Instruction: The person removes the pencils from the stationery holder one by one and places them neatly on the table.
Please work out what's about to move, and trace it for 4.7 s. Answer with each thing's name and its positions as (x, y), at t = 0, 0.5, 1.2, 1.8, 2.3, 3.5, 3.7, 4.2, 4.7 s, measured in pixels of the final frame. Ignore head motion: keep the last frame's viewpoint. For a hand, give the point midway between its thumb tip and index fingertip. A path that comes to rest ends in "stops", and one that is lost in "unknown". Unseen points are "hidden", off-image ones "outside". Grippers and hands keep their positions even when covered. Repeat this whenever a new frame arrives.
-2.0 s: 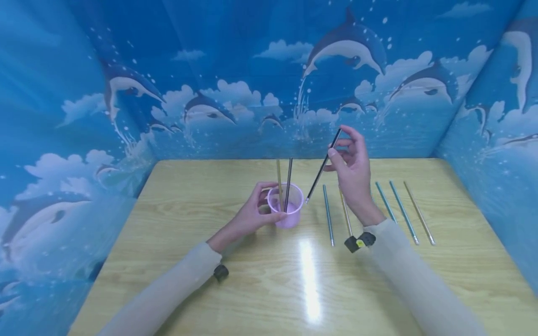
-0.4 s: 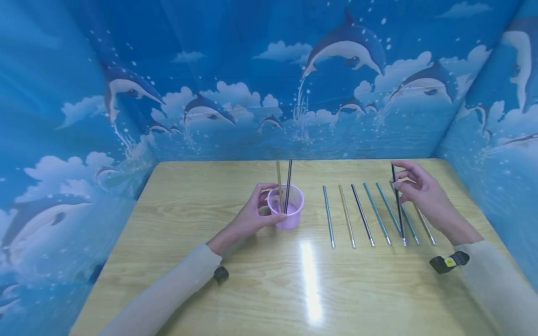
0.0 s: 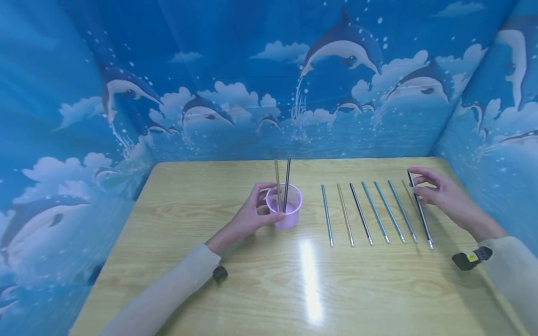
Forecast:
black pencil: (420, 209) (433, 208) stops
right hand: (410, 177) (420, 179) (418, 184) (419, 181) (427, 177) (368, 164) (351, 162) (316, 161) (293, 166)

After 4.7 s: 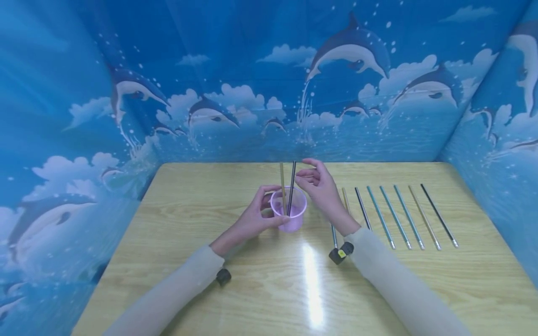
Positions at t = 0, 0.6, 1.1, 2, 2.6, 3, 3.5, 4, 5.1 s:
dark pencil: (292, 188) (292, 188) (294, 187) (299, 180) (308, 175) (318, 173) (328, 171) (341, 176) (386, 194)
right hand: (299, 169) (292, 169) (298, 165) (304, 156) (317, 147) (330, 144) (339, 142) (351, 146) (389, 163)

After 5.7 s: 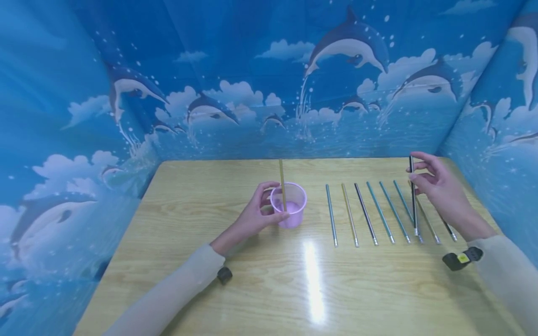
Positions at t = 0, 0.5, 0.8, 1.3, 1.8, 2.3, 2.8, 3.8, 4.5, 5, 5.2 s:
dark pencil: (414, 195) (439, 200) (450, 201) (455, 206) (453, 208) (454, 210) (454, 209) hidden (452, 209) stops
right hand: (411, 162) (425, 167) (433, 168) (442, 176) (437, 181) (436, 182) (441, 179) (431, 157) (372, 153) (311, 162) (296, 165)

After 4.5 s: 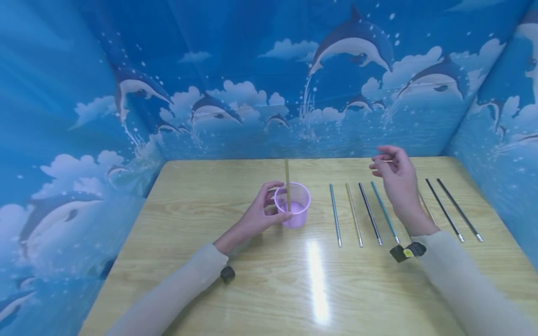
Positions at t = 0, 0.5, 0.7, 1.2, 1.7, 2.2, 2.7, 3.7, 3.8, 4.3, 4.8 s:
yellow pencil: (288, 186) (288, 186) (288, 186) (287, 186) (291, 183) (296, 179) (302, 176) (329, 170) (334, 170) (357, 178) (392, 195)
right hand: (376, 153) (315, 162) (300, 165) (288, 168) (290, 165) (298, 155) (304, 150) (337, 139) (342, 140) (362, 148) (392, 164)

